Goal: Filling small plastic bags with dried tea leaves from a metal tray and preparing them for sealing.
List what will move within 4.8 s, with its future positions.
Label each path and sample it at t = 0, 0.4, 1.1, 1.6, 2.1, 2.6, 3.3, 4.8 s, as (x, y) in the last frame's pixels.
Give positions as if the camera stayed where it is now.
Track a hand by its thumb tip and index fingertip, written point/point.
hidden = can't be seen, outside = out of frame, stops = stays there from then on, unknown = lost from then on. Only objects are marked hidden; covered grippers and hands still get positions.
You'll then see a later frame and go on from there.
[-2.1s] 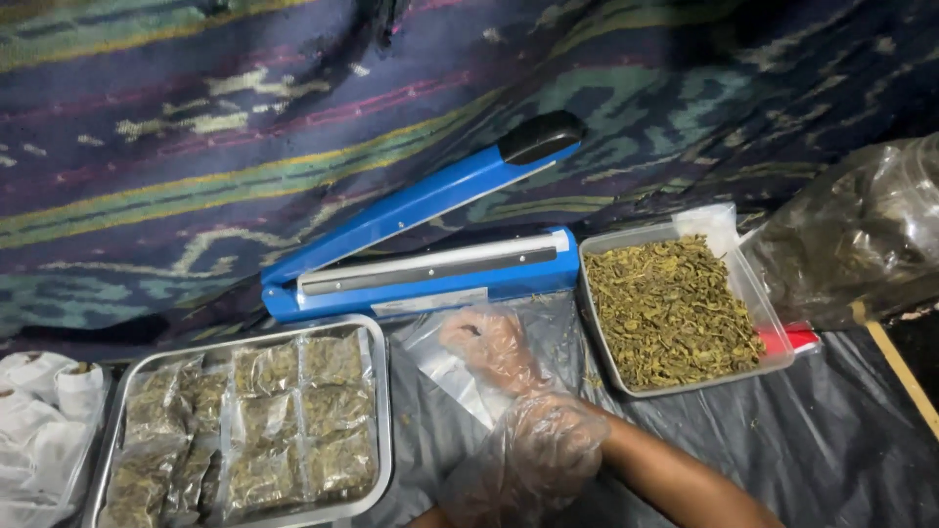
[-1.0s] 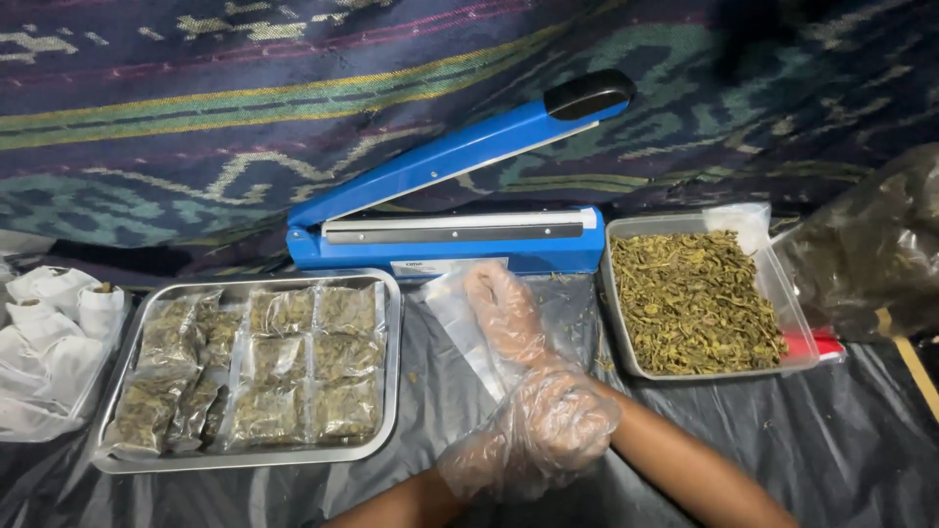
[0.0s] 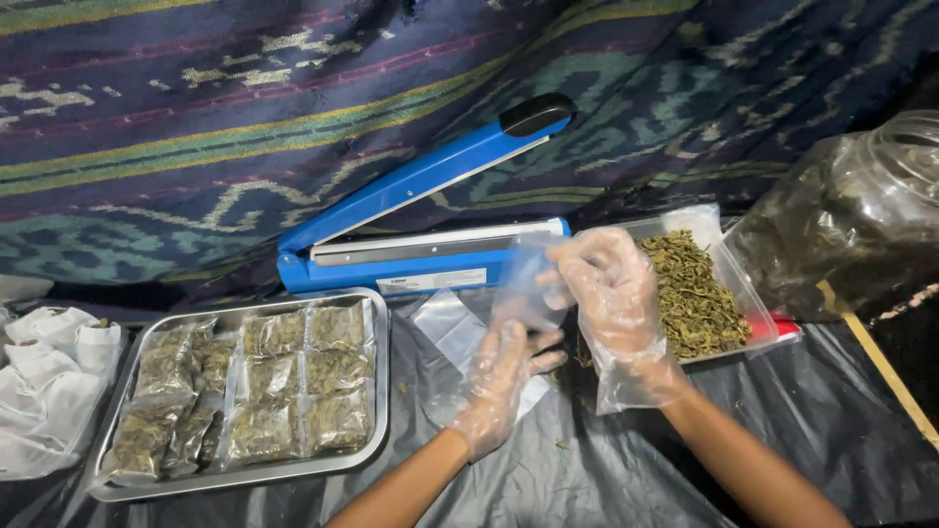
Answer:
small clear plastic bag: (528, 290) (532, 295) (524, 403) (503, 410) (505, 406) (512, 399) (536, 401) (542, 405)
left hand: (524, 326)/(530, 308) (504, 299)/(464, 289) (532, 346)/(527, 285) (516, 340)/(509, 324) (513, 345)/(509, 330) (504, 340)/(492, 329) (509, 336)/(502, 324) (505, 338)/(514, 313)
right hand: (565, 259)/(570, 255) (587, 297)/(603, 267) (529, 331)/(524, 325) (525, 338)/(522, 341) (534, 338)/(524, 339) (515, 353)/(505, 340) (527, 345)/(520, 341) (537, 343)/(521, 331)

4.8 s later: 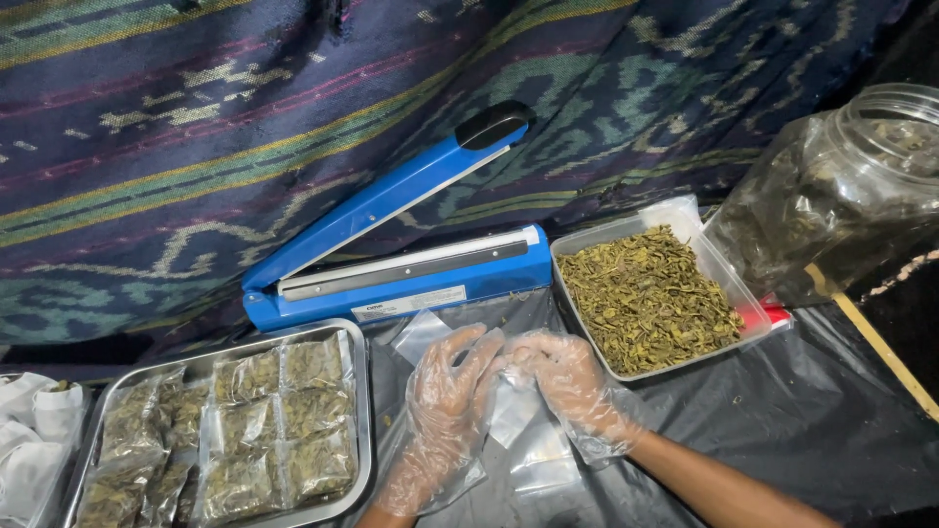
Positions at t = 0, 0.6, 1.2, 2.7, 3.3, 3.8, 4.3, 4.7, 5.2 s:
small clear plastic bag: (534, 425) (531, 424) (509, 428) (509, 346) (506, 343) (500, 348) (505, 349) (499, 343) (501, 352)
left hand: (488, 360)/(494, 333) (502, 374)/(503, 334) (481, 368)/(489, 343) (537, 387)/(507, 387) (491, 372)/(493, 382) (497, 370)/(499, 377) (483, 353)/(468, 369) (499, 365)/(470, 359) (496, 374)/(467, 370)
right hand: (525, 358)/(507, 346) (525, 353)/(508, 346) (504, 366)/(485, 350) (525, 377)/(540, 370) (520, 373)/(519, 366) (511, 360)/(508, 350) (515, 359)/(515, 354) (496, 385)/(509, 349) (510, 368)/(524, 352)

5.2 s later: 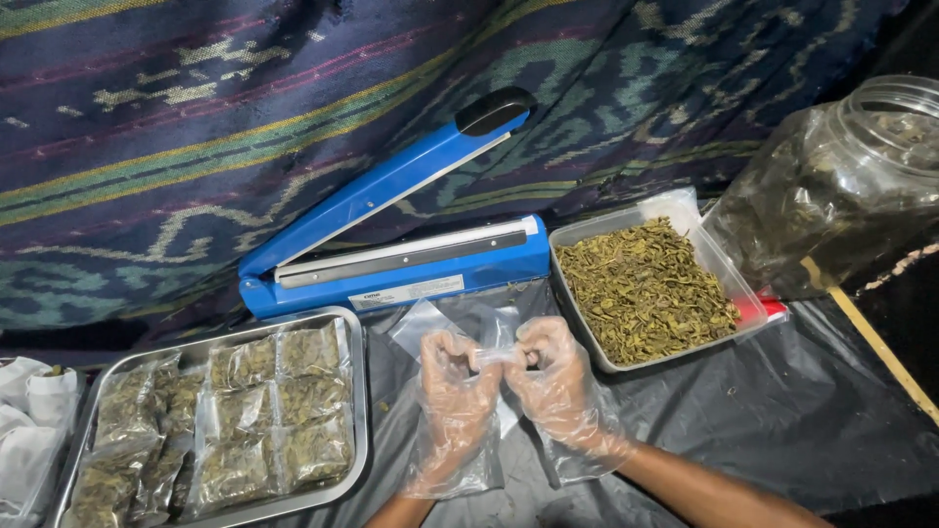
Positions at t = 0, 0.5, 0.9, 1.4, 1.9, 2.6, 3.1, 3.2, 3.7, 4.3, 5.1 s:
left hand: (492, 362)/(463, 358) (480, 348)/(465, 367) (470, 366)/(474, 379) (494, 352)/(475, 337) (475, 337)/(468, 345) (491, 351)/(468, 350) (487, 352)/(472, 381) (498, 351)/(478, 381) (456, 376)/(481, 374) (499, 349)/(483, 348) (488, 360)/(467, 350)
right hand: (507, 357)/(521, 341) (508, 353)/(528, 341) (518, 338)/(537, 337) (510, 341)/(521, 321) (513, 342)/(521, 332) (498, 354)/(523, 334) (508, 352)/(532, 340) (504, 355)/(530, 346) (524, 338)/(540, 348) (511, 345)/(526, 324) (500, 354)/(520, 323)

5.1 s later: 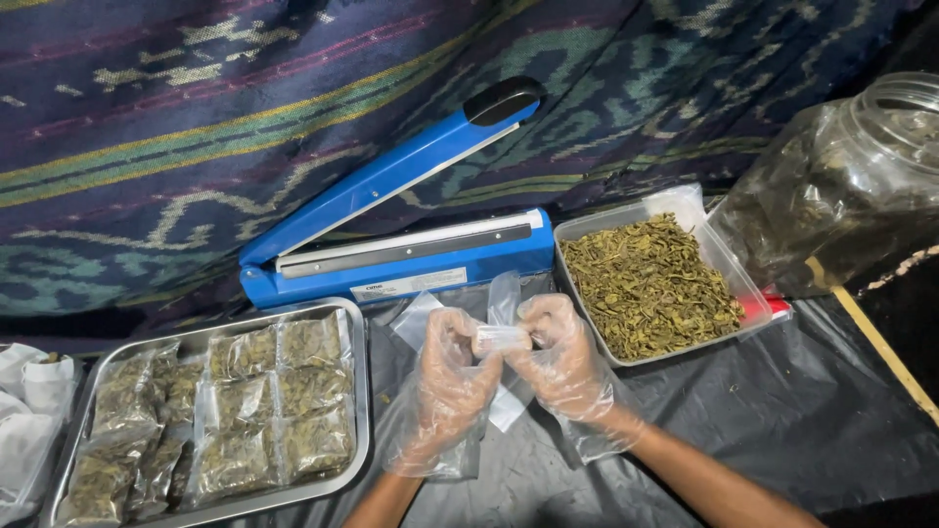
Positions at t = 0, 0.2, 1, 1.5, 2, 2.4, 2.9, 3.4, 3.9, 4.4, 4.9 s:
small clear plastic bag: (500, 326) (503, 330) (509, 337) (506, 331) (499, 345) (498, 340) (508, 349) (507, 341) (503, 329) (498, 345) (511, 349)
left hand: (493, 353)/(472, 342) (490, 347)/(474, 342) (486, 355)/(484, 344) (497, 341)/(481, 325) (495, 357)/(471, 347) (495, 347)/(466, 349) (497, 339)/(476, 364) (477, 368)/(480, 358) (487, 341)/(481, 340) (500, 357)/(469, 346) (498, 359)/(475, 370)
right hand: (505, 347)/(525, 316) (504, 344)/(525, 317) (521, 332)/(553, 324) (513, 339)/(532, 314) (502, 353)/(521, 338) (510, 355)/(526, 335) (502, 346)/(542, 331) (514, 337)/(542, 347) (518, 333)/(535, 312) (501, 366)/(522, 335) (511, 347)/(550, 337)

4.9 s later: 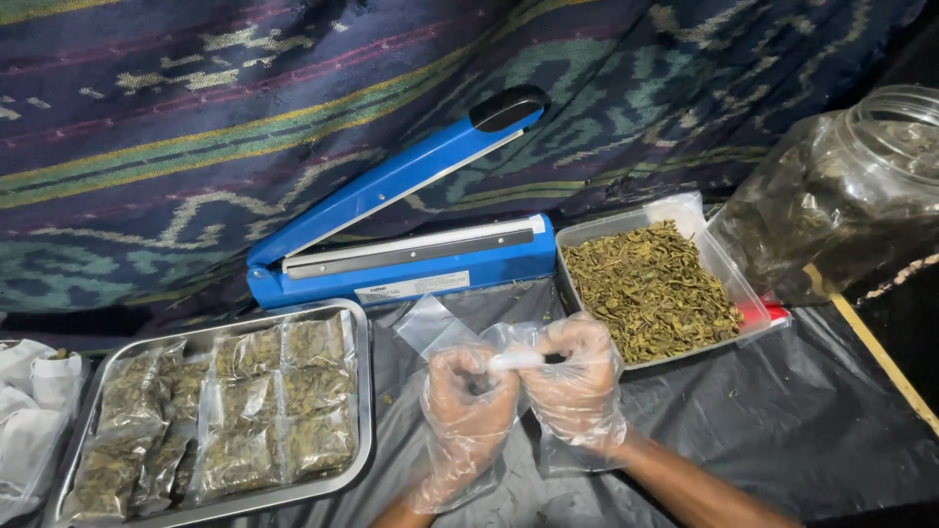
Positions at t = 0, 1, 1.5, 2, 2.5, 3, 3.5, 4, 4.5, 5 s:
small clear plastic bag: (515, 352) (506, 353) (497, 339) (503, 350) (503, 362) (498, 356) (459, 345) (481, 313) (490, 313) (500, 311)
left hand: (502, 362)/(480, 372) (476, 368)/(486, 374) (494, 340)/(469, 326) (502, 353)/(476, 367) (474, 363)/(479, 377) (477, 356)/(478, 373) (454, 339)/(441, 318) (469, 337)/(457, 314) (439, 320)/(451, 321) (487, 344)/(488, 366)
right hand: (515, 351)/(553, 341) (530, 354)/(536, 358) (513, 346)/(529, 319) (509, 348)/(526, 336) (503, 351)/(517, 348) (527, 362)/(515, 346) (480, 373)/(480, 361) (497, 335)/(498, 330) (505, 329)/(510, 332) (532, 330)/(522, 324)

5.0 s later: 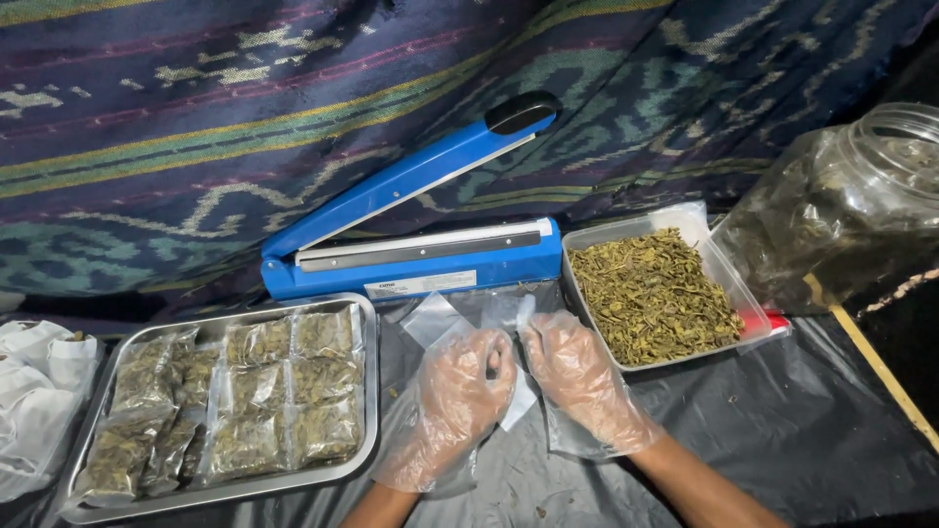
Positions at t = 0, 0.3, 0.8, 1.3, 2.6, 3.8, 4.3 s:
left hand: (497, 342)/(497, 363) (521, 382)/(523, 401) (570, 435)/(580, 425) (579, 455)/(585, 461) (479, 311)/(417, 264) (459, 296)/(456, 256) (481, 320)/(495, 290)
right hand: (541, 331)/(532, 324) (533, 320)/(526, 324) (576, 287)/(572, 267) (613, 285)/(566, 234) (507, 454)/(472, 449) (539, 328)/(512, 299) (509, 325)/(501, 318)

